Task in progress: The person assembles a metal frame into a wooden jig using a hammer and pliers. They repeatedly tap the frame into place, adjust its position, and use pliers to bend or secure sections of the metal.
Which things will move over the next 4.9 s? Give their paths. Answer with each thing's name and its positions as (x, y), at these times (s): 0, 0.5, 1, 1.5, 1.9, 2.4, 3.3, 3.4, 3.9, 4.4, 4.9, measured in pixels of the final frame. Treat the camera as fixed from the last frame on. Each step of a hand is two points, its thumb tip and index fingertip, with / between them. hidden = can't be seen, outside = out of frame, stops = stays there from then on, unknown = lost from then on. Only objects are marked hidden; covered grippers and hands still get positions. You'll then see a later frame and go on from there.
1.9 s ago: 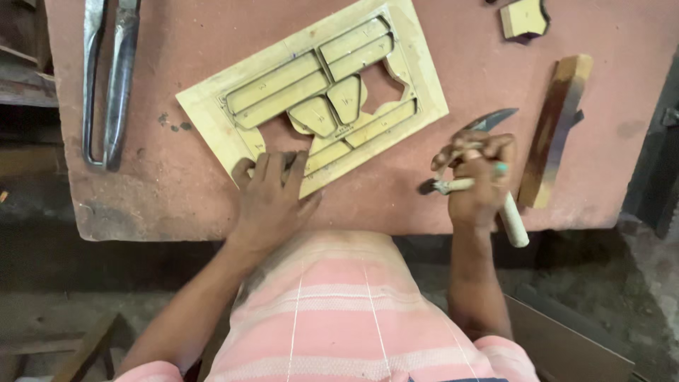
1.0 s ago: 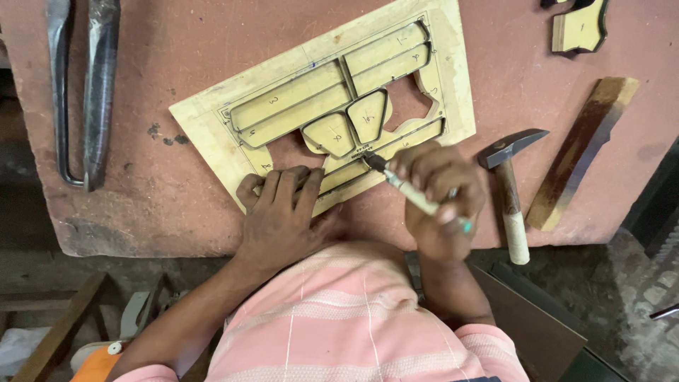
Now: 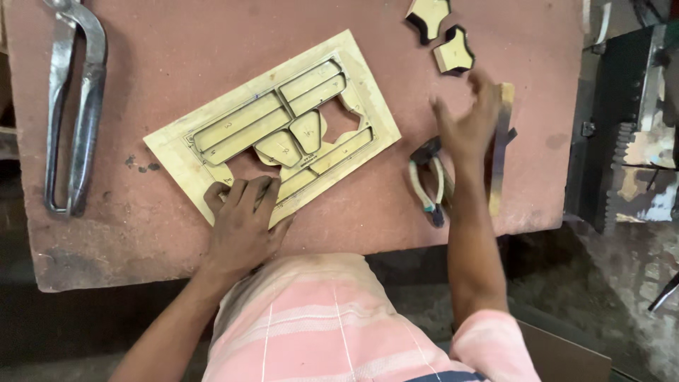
plywood jig board with steel blades: (281, 129) (273, 131) (273, 131) (273, 131) (273, 131) (284, 128) (288, 112) (293, 111) (289, 95) (293, 100) (293, 100)
star-shaped plywood insert: (453, 53) (373, 180) (333, 225) (347, 252) (351, 271) (364, 208) stops
bent dark steel strip: (466, 67) (356, 191) (331, 206) (342, 236) (344, 243) (370, 192) (400, 165) (378, 164) (346, 145) (335, 143) (333, 144)
left hand: (290, 218)/(276, 178) (313, 233)/(294, 189) (309, 218)/(315, 208) (319, 250)/(313, 241) (321, 235)/(318, 246) (233, 133)/(205, 72) (273, 236)/(274, 188) (281, 225)/(280, 181) (302, 176)/(296, 150) (304, 137)/(315, 130) (301, 135)/(312, 133)
right hand: (436, 101)/(473, 76) (365, 210)/(382, 163) (351, 224)/(348, 211) (387, 224)/(364, 235) (374, 227)/(366, 245) (405, 181)/(392, 186) (384, 188)/(395, 147) (365, 186)/(378, 142) (335, 164)/(326, 125) (333, 171)/(346, 138) (332, 169)/(342, 150)

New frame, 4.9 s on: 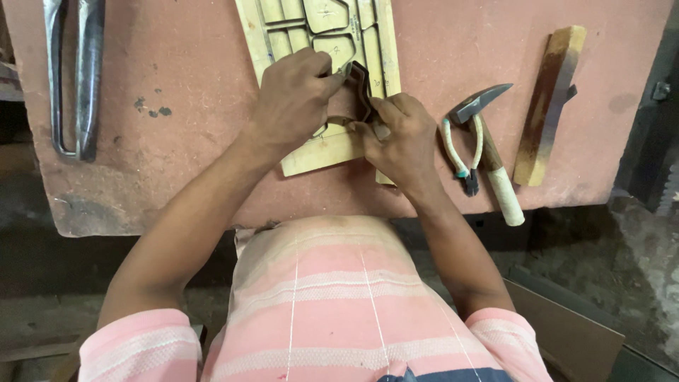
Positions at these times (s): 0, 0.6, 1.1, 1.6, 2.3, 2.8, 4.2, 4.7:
long dark-stained wooden bar: (550, 106) (550, 106) (558, 95) (471, 135) (414, 122) (381, 81) (458, 35) (458, 35)
star-shaped plywood insert: (384, 177) (384, 177) (384, 177) (384, 177) (384, 177) (384, 177) (393, 167) (365, 93)
bent dark steel strip: (362, 93) (358, 87) (413, 82) (368, 98) (356, 100) (350, 99) (376, 90) (376, 90)
left hand: (324, 80)/(337, 78) (313, 86)/(331, 76) (332, 84)/(343, 75) (321, 87)/(332, 80) (320, 89)/(327, 90) (323, 90)/(330, 90) (340, 171)/(329, 116) (346, 165)/(329, 116)
right hand: (358, 124)/(372, 101) (430, 144)/(472, 108) (544, 113)/(577, 109) (458, 169)/(487, 133) (402, 154)/(437, 109) (383, 134)/(406, 80) (390, 188)/(397, 152) (370, 113)/(367, 75)

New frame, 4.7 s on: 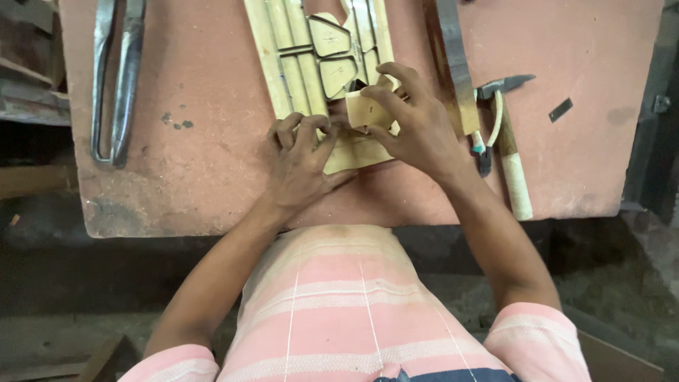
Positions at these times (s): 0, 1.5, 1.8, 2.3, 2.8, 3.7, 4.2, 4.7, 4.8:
hammer with taped handle: (509, 146) (509, 146) (509, 146) (509, 146) (509, 146) (509, 146) (509, 146) (603, 154) (591, 162)
long dark-stained wooden bar: (450, 53) (455, 86) (483, 102) (372, 108) (407, 81) (416, 106) (477, 82) stops
star-shaped plywood insert: (368, 108) (370, 122) (367, 103) (362, 87) stops
left hand: (352, 175)/(336, 130) (345, 149)/(351, 122) (345, 124)/(344, 102) (325, 159)/(321, 143) (322, 158)/(323, 138) (322, 161)/(322, 141) (327, 155)/(326, 140) (337, 163)/(326, 121) (336, 164)/(327, 120)
right hand: (374, 127)/(370, 92) (438, 116)/(468, 98) (469, 131)/(476, 121) (406, 169)/(403, 129) (417, 162)/(446, 121) (416, 168)/(443, 144) (531, 153)/(548, 144) (560, 171)/(558, 180) (531, 182)/(536, 180)

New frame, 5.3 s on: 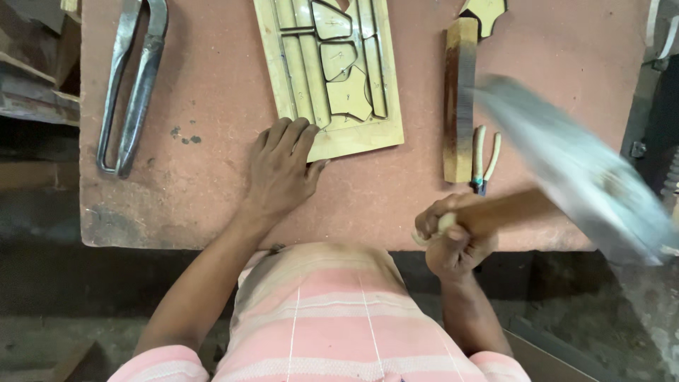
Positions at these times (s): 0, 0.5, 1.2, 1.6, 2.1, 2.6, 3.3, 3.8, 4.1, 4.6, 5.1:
plywood jig board with steel blades: (327, 40) (327, 40) (327, 40) (327, 40) (321, 39) (320, 124) stops
hammer with taped handle: (515, 207) (539, 238) (391, 187) (509, 209) (520, 217) stops
star-shaped plywood insert: (485, 12) (485, 12) (485, 12) (485, 12) (485, 12) (501, 4) (363, 233) (366, 230) (366, 231) (370, 270) (417, 181)
bent dark steel strip: (468, 15) (468, 15) (468, 15) (468, 15) (468, 15) (483, 18) (335, 233) (344, 220) (340, 218) (343, 229) (302, 179)
left hand: (325, 162)/(316, 125) (322, 164)/(316, 127) (324, 160)/(312, 121) (347, 162)/(347, 113) (368, 159)/(363, 120) (383, 230)/(385, 188) (345, 248)/(343, 223) (340, 244)/(345, 217) (330, 234)/(335, 217) (334, 250)/(321, 245) (287, 194)/(276, 178)
right hand: (444, 219)/(440, 203) (419, 201)/(416, 192) (393, 214)/(400, 214) (498, 226)/(519, 230) (500, 165)/(517, 158) (491, 19)/outside (381, 248)/(382, 226) (379, 249)/(381, 226) (367, 248)/(372, 224) (387, 244)/(361, 233) (418, 188)/(432, 159)

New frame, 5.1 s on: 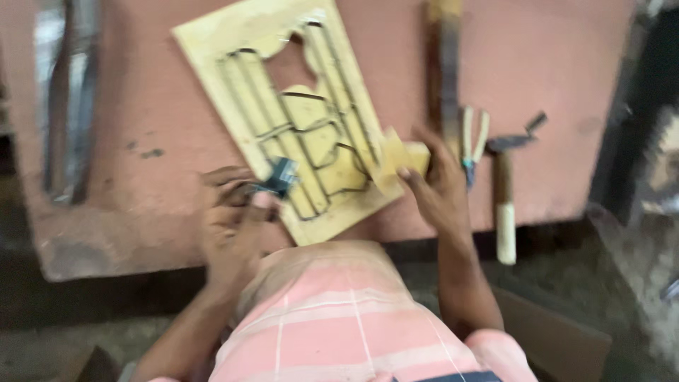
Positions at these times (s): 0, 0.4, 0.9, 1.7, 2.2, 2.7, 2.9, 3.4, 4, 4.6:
plywood jig board with steel blades: (297, 122) (297, 122) (297, 122) (289, 96) (293, 104) stops
small white-handled pliers: (473, 149) (466, 141) (465, 111) (365, 49) (345, 37) (351, 51) (360, 61) (480, 75) (482, 81) (482, 81)
long dark-stained wooden bar: (443, 74) (443, 74) (443, 74) (443, 74) (443, 74) (443, 74) (443, 74) (443, 74) (433, 53) (438, 53)
star-shaped plywood insert: (403, 159) (395, 105) stops
bent dark steel strip: (278, 178) (191, 171) (216, 154) (213, 145) (213, 145) (213, 145) (213, 145) (213, 182) (225, 137) (253, 175)
left hand: (263, 198)/(248, 182) (270, 198)/(248, 164) (284, 207)/(280, 161) (260, 188)/(259, 160) (261, 184)/(261, 163) (260, 176)/(258, 149) (262, 177)/(264, 143) (210, 192)/(198, 170) (212, 167)/(188, 133) (224, 195)/(235, 186)
right hand: (404, 170)/(417, 137) (463, 135)/(473, 114) (542, 95)/(510, 84) (430, 42)/(412, 28) (394, 17)/outside (382, 26)/(402, 49) (384, 33)/(413, 36) (471, 73)/(492, 44) (423, 93)/(450, 67) (428, 95)/(454, 68)

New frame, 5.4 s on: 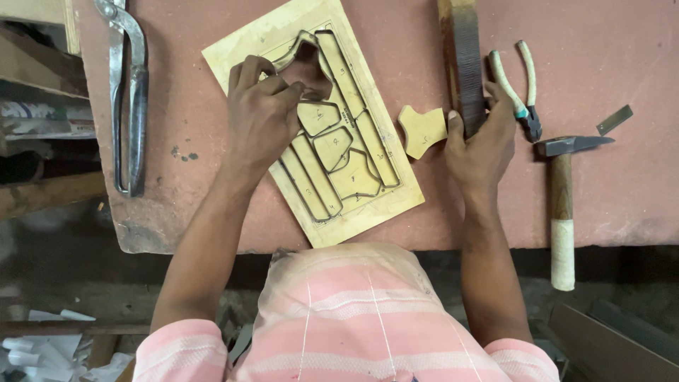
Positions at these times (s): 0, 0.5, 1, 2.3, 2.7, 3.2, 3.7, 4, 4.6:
long dark-stained wooden bar: (464, 69) (471, 75) (393, 123) (449, 47) (459, 67) stops
star-shaped plywood insert: (422, 131) (422, 131) (422, 131) (422, 131) (433, 131) (452, 96) (448, 109) (368, 75) (341, 75)
bent dark steel strip: (297, 53) (306, 66) (313, 68) (319, 75) (316, 69) (322, 66) (325, 75) (320, 68) (303, 80)
left hand: (290, 93)/(304, 86) (282, 111)/(297, 99) (292, 111)/(301, 103) (286, 90)/(284, 65) (283, 85)/(288, 69) (282, 92)/(285, 68) (282, 101)/(287, 81) (285, 101)/(285, 86) (277, 108)/(286, 90)
right hand: (454, 117)/(488, 85) (456, 119)/(464, 109) (393, 184)/(407, 148) (441, 105)/(466, 64) (423, 167)/(408, 127) (428, 137)/(417, 100) (422, 136)/(437, 96) (339, 120)/(335, 74) (315, 122)/(286, 85)

